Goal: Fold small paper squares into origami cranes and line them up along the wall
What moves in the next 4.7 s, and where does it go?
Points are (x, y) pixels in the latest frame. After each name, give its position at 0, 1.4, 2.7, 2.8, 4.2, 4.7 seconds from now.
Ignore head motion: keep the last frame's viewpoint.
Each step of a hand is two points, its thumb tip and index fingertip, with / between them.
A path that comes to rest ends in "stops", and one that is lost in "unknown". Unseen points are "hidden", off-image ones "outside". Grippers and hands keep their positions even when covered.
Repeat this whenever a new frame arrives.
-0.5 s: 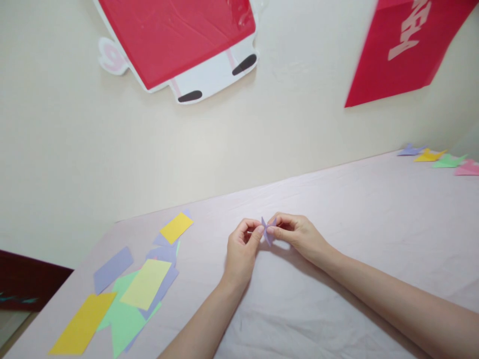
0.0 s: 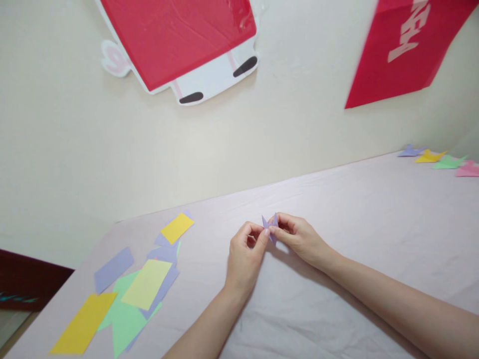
purple origami crane: (269, 229) (268, 224) (282, 235) (281, 238) (275, 229) (274, 229)
left hand: (269, 230)/(268, 237) (275, 233)/(274, 245) (272, 232)/(274, 224) (271, 231)/(273, 227) (266, 228)/(264, 235) (265, 228)/(266, 235)
right hand: (267, 229)/(275, 236) (269, 224)/(277, 229) (271, 224)/(267, 238) (269, 228)/(267, 242) (269, 228)/(267, 234) (270, 228)/(266, 234)

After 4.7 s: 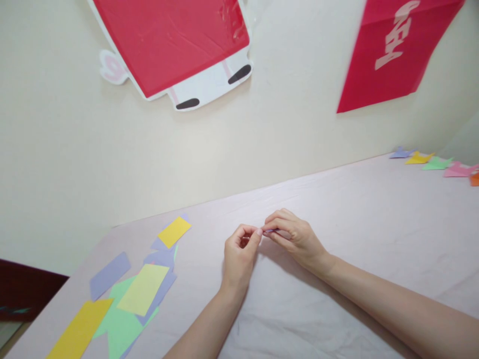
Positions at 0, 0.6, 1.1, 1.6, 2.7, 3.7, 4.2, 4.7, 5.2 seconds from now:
purple origami crane: (269, 231) (270, 230) (271, 230) (273, 226) (271, 233) (260, 234) (259, 231) (264, 230) (262, 227)
left hand: (261, 230)/(262, 237) (264, 229)/(263, 238) (265, 232)/(265, 237) (268, 235)/(265, 236) (262, 235)/(263, 239) (256, 228)/(256, 240) (253, 229)/(253, 240) (266, 231)/(262, 238) (262, 229)/(259, 236)
right hand: (266, 230)/(261, 236) (268, 228)/(262, 235) (267, 230)/(264, 236) (266, 227)/(268, 232) (264, 230)/(267, 234) (267, 226)/(265, 228) (265, 234)/(263, 232) (265, 224)/(271, 227) (266, 225)/(267, 217)

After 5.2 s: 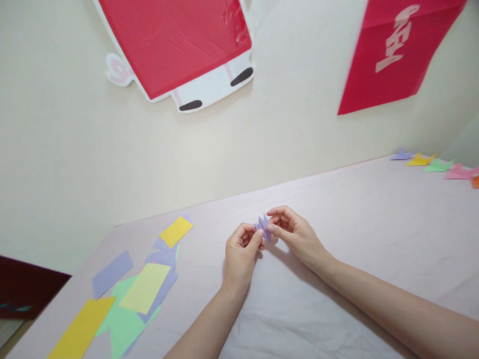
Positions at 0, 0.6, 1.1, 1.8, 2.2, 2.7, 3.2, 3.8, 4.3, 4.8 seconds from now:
left hand: (263, 230)/(261, 237) (262, 232)/(258, 233) (266, 234)/(254, 230) (274, 239)/(267, 254) (277, 239)/(274, 250) (274, 236)/(273, 246) (274, 237)/(267, 248) (268, 236)/(268, 244) (265, 237)/(269, 237) (268, 234)/(270, 243)
right hand: (267, 226)/(268, 218) (265, 229)/(273, 230) (262, 232)/(266, 232) (268, 225)/(274, 236) (269, 223)/(273, 235) (266, 229)/(272, 234) (266, 228)/(273, 235) (269, 224)/(272, 228) (269, 230)/(272, 235) (271, 227)/(274, 232)

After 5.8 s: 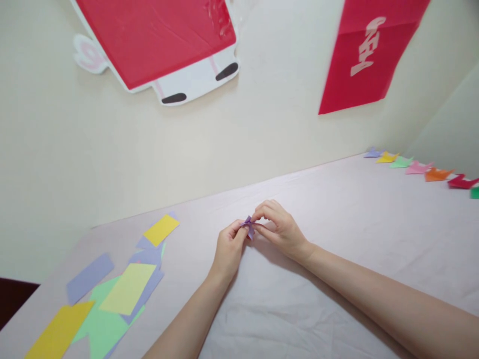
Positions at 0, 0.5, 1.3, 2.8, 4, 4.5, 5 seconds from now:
purple origami crane: (249, 226) (250, 227) (254, 231) (321, 230) outside hidden hidden
left hand: (249, 226)/(252, 235) (252, 231)/(256, 234) (252, 224)/(256, 239) (241, 228)/(248, 235) (247, 227)/(251, 233) (241, 238)/(247, 233) (71, 303)/(65, 297)
right hand: (253, 223)/(253, 225) (252, 224)/(257, 228) (257, 226)/(256, 231) (322, 226)/(324, 231) outside (303, 217)/(300, 210) (268, 239)/(264, 236)

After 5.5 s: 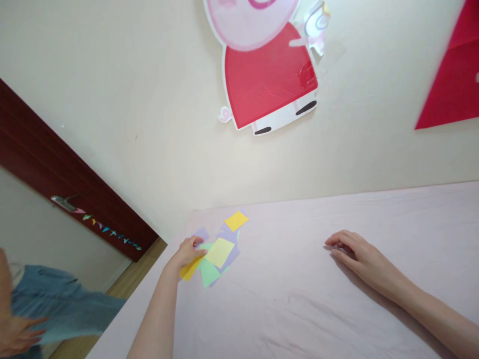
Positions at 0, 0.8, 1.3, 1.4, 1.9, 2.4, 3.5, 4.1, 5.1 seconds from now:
light green paper square: (204, 253) (203, 244) (231, 216) (282, 235) (324, 268) (325, 268) (326, 268) stops
left hand: (203, 246)/(201, 242) (204, 232)/(202, 230) (230, 223)/(236, 222) (278, 248)/(284, 246) (332, 310)/(323, 272) (330, 303)/(322, 269) (341, 318)/(332, 278) (341, 314)/(329, 277) (341, 315)/(334, 279)
right hand: (332, 249)/(327, 249) (333, 247)/(328, 247) (335, 244)/(326, 234) (336, 254)/(321, 240) (341, 269)/(343, 283) (331, 256)/(332, 259) (330, 257)/(319, 257) (334, 260)/(329, 266) (381, 271)/(355, 246)

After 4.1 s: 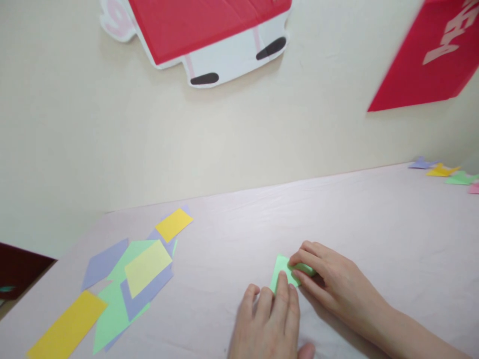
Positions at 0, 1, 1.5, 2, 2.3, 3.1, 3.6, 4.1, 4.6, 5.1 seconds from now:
light green paper square: (287, 273) (291, 273) (293, 274) (289, 275) (288, 282) (291, 288) (280, 278) stops
left hand: (305, 334)/(291, 286) (306, 338)/(297, 290) (305, 334)/(289, 294) (262, 337)/(259, 313) (268, 328)/(271, 269) (279, 300)/(291, 288) (269, 312)/(274, 277) (281, 321)/(284, 286) (283, 319)/(283, 285) (283, 314)/(281, 292)
right hand: (298, 268)/(292, 275) (342, 271)/(316, 243) (307, 273)/(297, 263) (304, 275)/(295, 265) (306, 284)/(295, 277) (314, 284)/(301, 291) (292, 270)/(283, 267) (291, 268)/(281, 277) (286, 265)/(279, 275) (288, 276)/(279, 274)

